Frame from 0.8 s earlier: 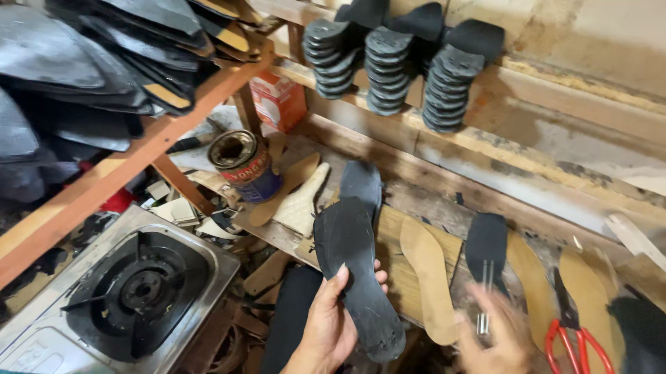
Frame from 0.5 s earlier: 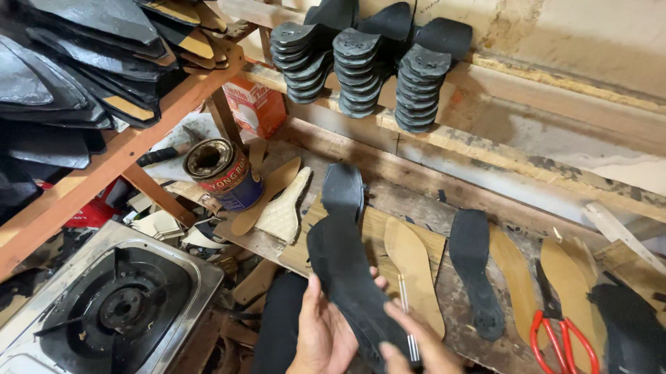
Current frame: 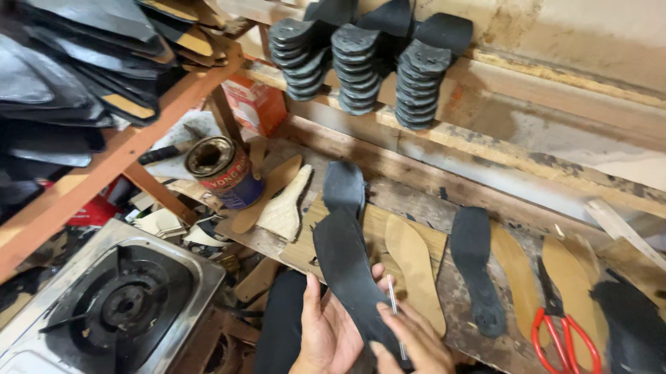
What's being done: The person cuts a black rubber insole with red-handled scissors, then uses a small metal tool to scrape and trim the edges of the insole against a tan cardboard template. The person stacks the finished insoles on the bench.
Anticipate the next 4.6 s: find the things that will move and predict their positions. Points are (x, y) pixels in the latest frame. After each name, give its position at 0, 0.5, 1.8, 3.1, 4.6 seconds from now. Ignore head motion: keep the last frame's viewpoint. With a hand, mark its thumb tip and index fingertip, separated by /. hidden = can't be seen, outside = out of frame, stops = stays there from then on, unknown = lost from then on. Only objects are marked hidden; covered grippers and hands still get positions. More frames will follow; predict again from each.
thin metal tool: (396, 316) (425, 309) (479, 289) hidden (436, 296)
black rubber insole: (354, 283) (380, 261) hidden hidden hidden
black rubber insole: hidden (328, 282) (477, 257) (477, 257) hidden
small bunch of black insoles: (344, 189) (344, 189) (362, 220) (327, 283) (341, 278)
left hand: (307, 274)/(365, 260) (274, 274)/(342, 250) (371, 231)/(365, 232) (342, 276)/(341, 266) (304, 266)/(360, 260)
right hand: (382, 345)/(391, 314) (394, 335)/(401, 304) (464, 309)/(473, 284) (379, 345)/(381, 337) (411, 319)/(420, 287)

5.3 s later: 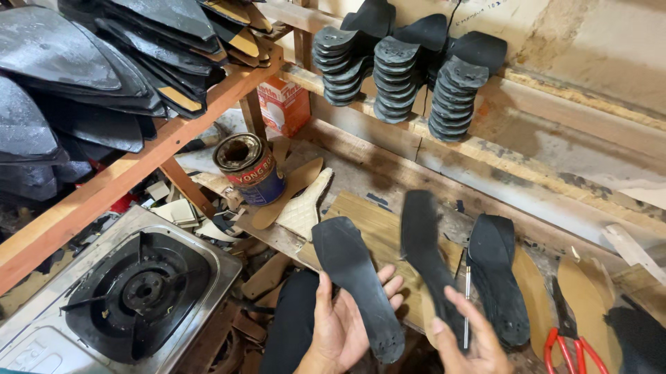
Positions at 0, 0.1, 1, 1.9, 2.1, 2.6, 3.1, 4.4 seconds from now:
thin metal tool: (467, 305) (479, 307) (529, 306) hidden hidden (535, 294) (539, 277) hidden
small bunch of black insoles: (357, 285) (358, 284) (496, 261) hidden hidden hidden hidden hidden
stack of black rubber insoles: (497, 280) (497, 280) (497, 280) (488, 274) (483, 271) (476, 288) (485, 297) (518, 106)
left hand: (319, 272)/(377, 263) (321, 272)/(378, 261) (385, 259)/(378, 233) (394, 267)/(390, 245) (394, 268)/(390, 247) (474, 297)/(471, 261) (492, 316)/(482, 261) (383, 228)/(379, 215)
right hand: (437, 325)/(452, 295) (445, 326)/(465, 297) (495, 318)/(520, 294) (495, 290)/(516, 274) (489, 291)/(522, 267) (473, 323)/(533, 283) (477, 322)/(524, 288) (534, 81)/(515, 93)

